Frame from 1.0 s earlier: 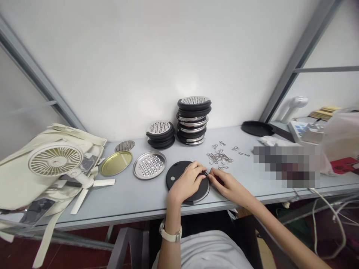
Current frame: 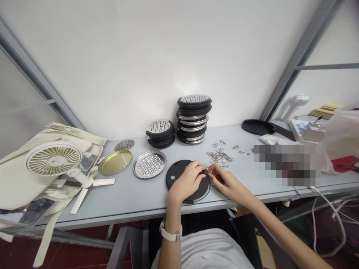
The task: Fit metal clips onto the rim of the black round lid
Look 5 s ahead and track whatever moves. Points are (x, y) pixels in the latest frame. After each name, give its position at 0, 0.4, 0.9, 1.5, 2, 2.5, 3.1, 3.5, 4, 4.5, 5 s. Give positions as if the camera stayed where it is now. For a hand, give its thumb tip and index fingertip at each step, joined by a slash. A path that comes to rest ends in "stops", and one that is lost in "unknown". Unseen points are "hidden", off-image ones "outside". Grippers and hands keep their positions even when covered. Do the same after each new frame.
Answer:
right hand: (210, 175)/(209, 176) (209, 175)/(213, 180) stops

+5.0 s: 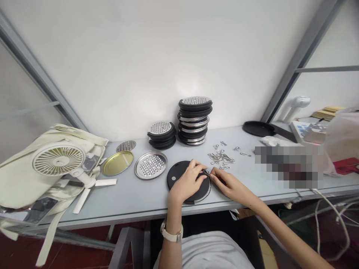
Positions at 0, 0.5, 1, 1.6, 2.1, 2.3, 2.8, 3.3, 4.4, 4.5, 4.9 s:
left hand: (206, 176)/(211, 169) (206, 175)/(210, 172) (206, 176)/(211, 172) (207, 176)/(213, 174) (207, 177)/(213, 176) (207, 177)/(213, 176) (207, 177)/(213, 175) (207, 177)/(213, 175) (207, 177)/(214, 175) (207, 177)/(214, 175) (207, 175)/(210, 175)
right hand: (211, 175)/(214, 182) (211, 176)/(214, 183) (210, 177)/(215, 183) (210, 177)/(215, 183) (211, 176)/(212, 180) (211, 176)/(212, 179) (211, 176)/(211, 173) (211, 175)/(216, 176) (211, 176)/(214, 183) stops

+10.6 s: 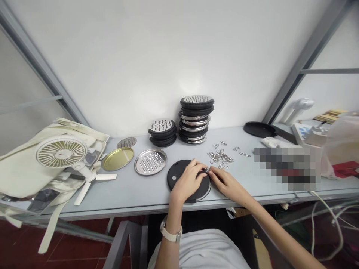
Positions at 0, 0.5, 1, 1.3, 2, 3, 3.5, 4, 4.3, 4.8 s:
right hand: (209, 172)/(212, 180) (209, 172)/(214, 181) (210, 172)/(214, 180) (210, 171)/(215, 181) (210, 172)/(215, 181) (211, 172)/(211, 173) (211, 173)/(208, 169) (211, 172)/(209, 172) (210, 173)/(210, 171) (211, 173)/(210, 174)

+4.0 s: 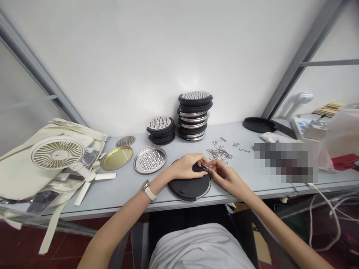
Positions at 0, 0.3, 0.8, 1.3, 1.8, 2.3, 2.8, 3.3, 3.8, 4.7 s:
left hand: (206, 174)/(209, 166) (207, 175)/(209, 168) (207, 174)/(210, 169) (208, 168)/(211, 165) (207, 165)/(207, 165) (209, 175)/(209, 168) (206, 175)/(211, 168) stops
right hand: (210, 169)/(208, 169) (209, 170)/(209, 168) (210, 170)/(209, 171) (210, 170)/(208, 165) (211, 169)/(213, 174) (211, 170)/(214, 176) (209, 170)/(214, 177) (209, 171)/(212, 178) (207, 170)/(213, 181) (209, 172)/(211, 181)

